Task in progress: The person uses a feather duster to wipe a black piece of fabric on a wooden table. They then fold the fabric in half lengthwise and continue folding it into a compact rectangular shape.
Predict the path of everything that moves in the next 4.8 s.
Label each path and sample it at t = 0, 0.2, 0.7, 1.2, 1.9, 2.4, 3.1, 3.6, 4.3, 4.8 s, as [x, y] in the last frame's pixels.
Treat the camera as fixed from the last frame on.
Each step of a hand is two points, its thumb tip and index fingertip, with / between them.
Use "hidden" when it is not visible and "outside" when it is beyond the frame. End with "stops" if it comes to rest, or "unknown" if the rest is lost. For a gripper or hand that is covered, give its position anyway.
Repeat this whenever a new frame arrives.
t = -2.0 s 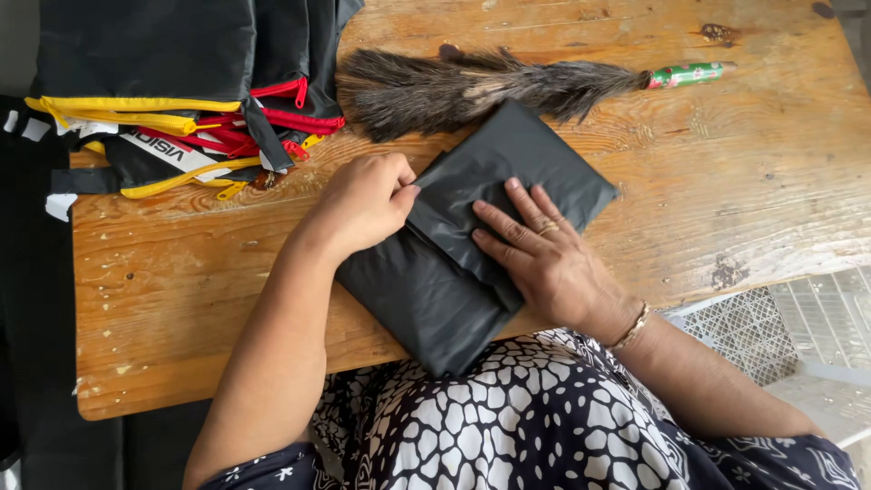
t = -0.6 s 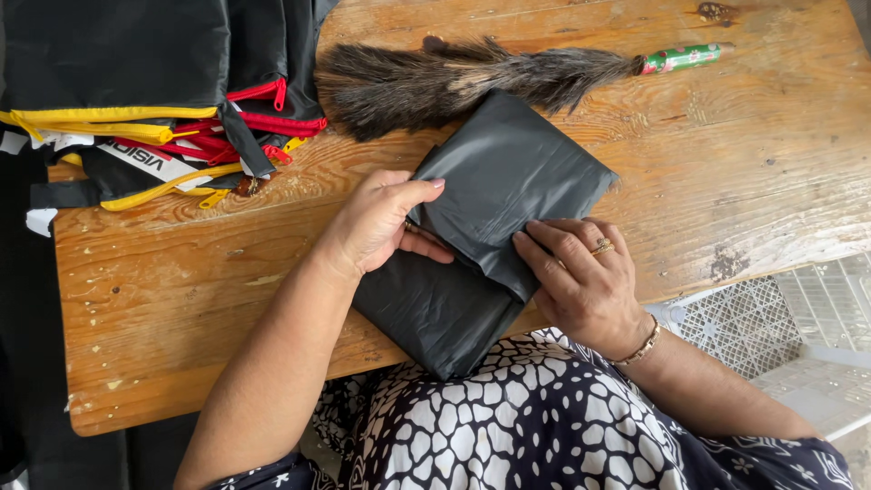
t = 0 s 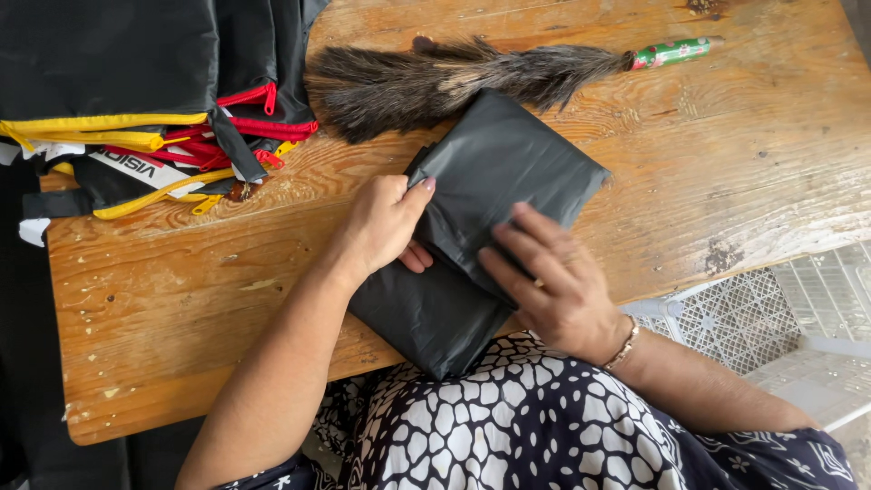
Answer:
folded black fabric: [474, 231] [473, 234] [463, 234] [466, 231] [461, 228] [461, 236] [458, 232] [459, 229] [463, 214] [464, 212]
left hand: [431, 182]/[427, 221] [428, 182]/[422, 218] [417, 188]/[384, 208] [478, 262]/[452, 207] [474, 259]/[444, 221] [423, 250]/[415, 242] [468, 314]/[441, 265] [479, 315]/[472, 255] [491, 306]/[434, 300] [483, 273]/[449, 183]
right hand: [504, 290]/[479, 257] [473, 311]/[470, 260] [468, 329]/[467, 265] [507, 327]/[490, 273] [542, 186]/[554, 149] [478, 327]/[472, 237] [514, 258]/[475, 214] [516, 243]/[477, 208] [491, 280]/[457, 246] [508, 305]/[464, 239]

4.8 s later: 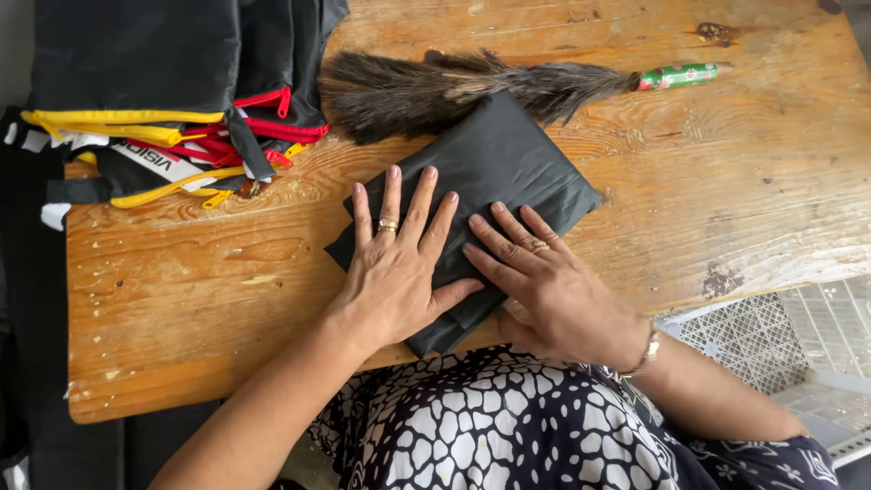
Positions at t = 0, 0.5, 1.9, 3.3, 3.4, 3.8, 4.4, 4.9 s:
folded black fabric: [465, 222] [462, 221] [461, 224] [490, 211] [490, 214] [491, 197] [461, 217] [456, 216]
left hand: [481, 283]/[453, 193] [478, 285]/[448, 193] [480, 287]/[452, 194] [420, 226]/[376, 154] [432, 251]/[410, 151] [478, 222]/[458, 144] [440, 201]/[381, 182] [421, 232]/[377, 231]
right hand: [504, 317]/[464, 249] [441, 233]/[439, 152] [521, 160]/[565, 107] [521, 245]/[560, 192] [520, 249]/[557, 188] [521, 218]/[550, 142] [505, 204]/[535, 151] [513, 215]/[547, 217]

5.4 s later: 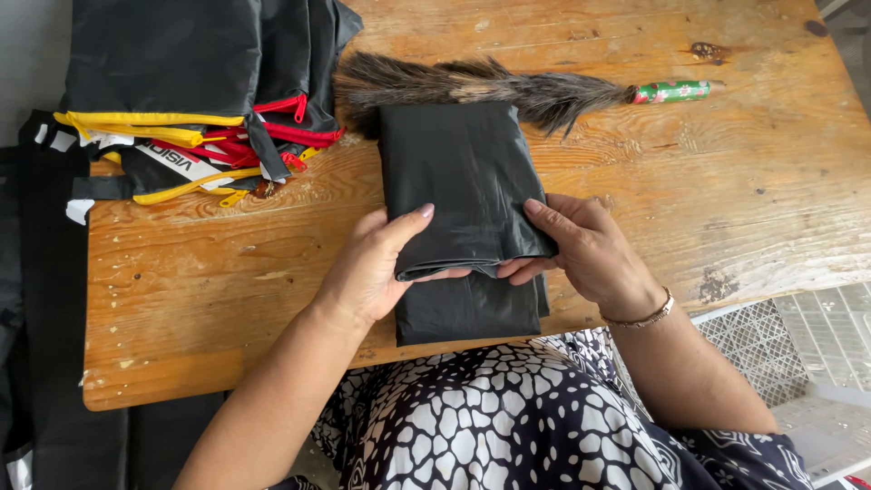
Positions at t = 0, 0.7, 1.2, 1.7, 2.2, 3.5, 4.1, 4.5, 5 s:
folded black fabric: [463, 222] [465, 221] [466, 227] [467, 200] [461, 199] [430, 216] [425, 227] [418, 221] [418, 218]
left hand: [444, 203]/[447, 205] [455, 220]/[464, 208] [468, 229]/[461, 211] [482, 298]/[468, 254] [411, 306]/[397, 244] [484, 284]/[427, 265] [440, 310]/[451, 238] [441, 313]/[420, 254] [437, 249]/[406, 252]
right hand: [522, 204]/[511, 229] [511, 229]/[502, 251] [523, 228]/[525, 236] [508, 235]/[528, 194] [506, 246]/[529, 196] [485, 188]/[505, 142] [484, 176]/[462, 113] [480, 231]/[522, 202] [477, 214]/[478, 165]

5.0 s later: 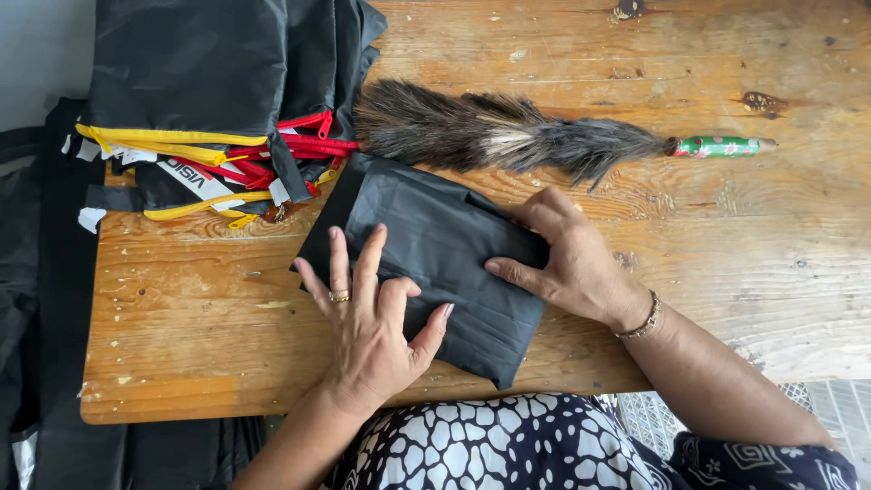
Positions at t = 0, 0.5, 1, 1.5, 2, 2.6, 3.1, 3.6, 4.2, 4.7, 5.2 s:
folded black fabric: [429, 267] [438, 285] [450, 287] [439, 293] [453, 309] [457, 307] [456, 304] [454, 311] [447, 309] [450, 307] [472, 275]
left hand: [445, 305]/[412, 302] [433, 289]/[405, 266] [389, 286]/[339, 275] [391, 274]/[351, 257] [416, 281]/[379, 275] [416, 337]/[373, 294] [402, 317]/[377, 276] [406, 329]/[369, 274] [471, 359]/[425, 283] [478, 367]/[429, 287] [484, 349]/[532, 322]
right hand: [491, 269]/[498, 214] [484, 276]/[511, 277] [498, 279]/[523, 301] [490, 302]/[520, 323] [493, 256]/[512, 270] [499, 246]/[520, 250] [499, 245]/[545, 169] [436, 331]/[402, 234] [445, 243]/[421, 184] [457, 267]/[451, 209] [485, 232]/[463, 170]

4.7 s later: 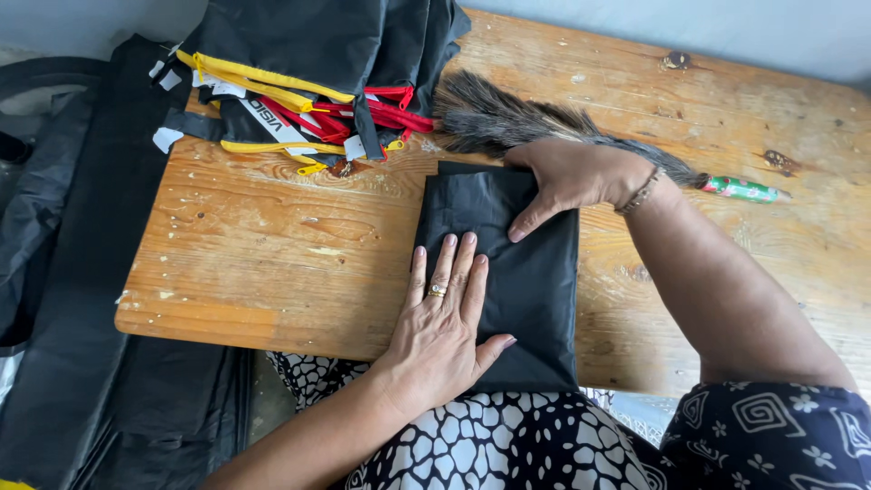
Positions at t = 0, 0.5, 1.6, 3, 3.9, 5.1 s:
folded black fabric: [497, 279] [518, 256] [580, 231] [613, 267] [646, 253] [502, 280]
left hand: [514, 339]/[484, 255] [517, 327]/[570, 305] [542, 209]/[569, 189] [571, 228]/[582, 244] [611, 287]/[597, 196] [467, 254]/[454, 206]
right hand: [512, 241]/[508, 193] [538, 217]/[524, 161] [613, 252]/[629, 207] [626, 290]/[645, 262] [680, 231]/[694, 196] [542, 299]/[558, 233]

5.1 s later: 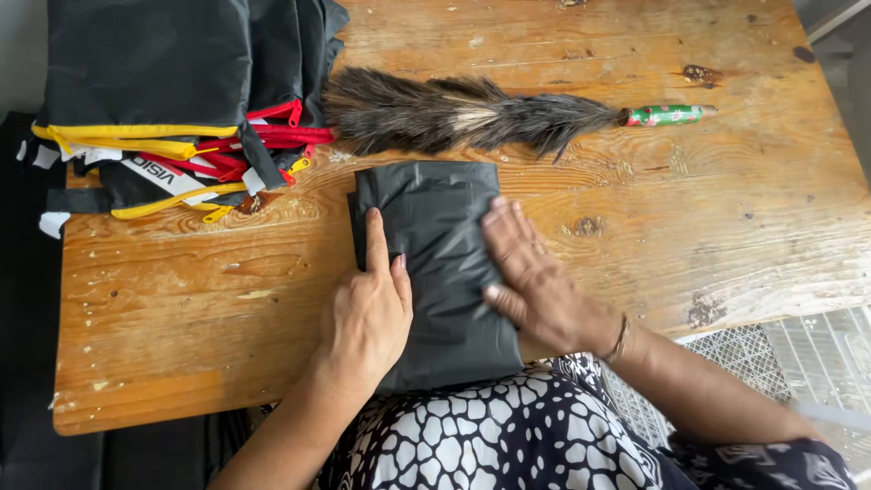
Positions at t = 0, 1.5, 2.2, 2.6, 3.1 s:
left hand: [398, 260]/[373, 213] [433, 270]/[368, 221] [474, 311]/[461, 267] [471, 307]/[475, 273] [471, 298]/[476, 267]
right hand: [482, 286]/[481, 214] [501, 285]/[456, 271] [498, 210]/[499, 178] [458, 202]/[461, 179] [443, 239]/[436, 184]

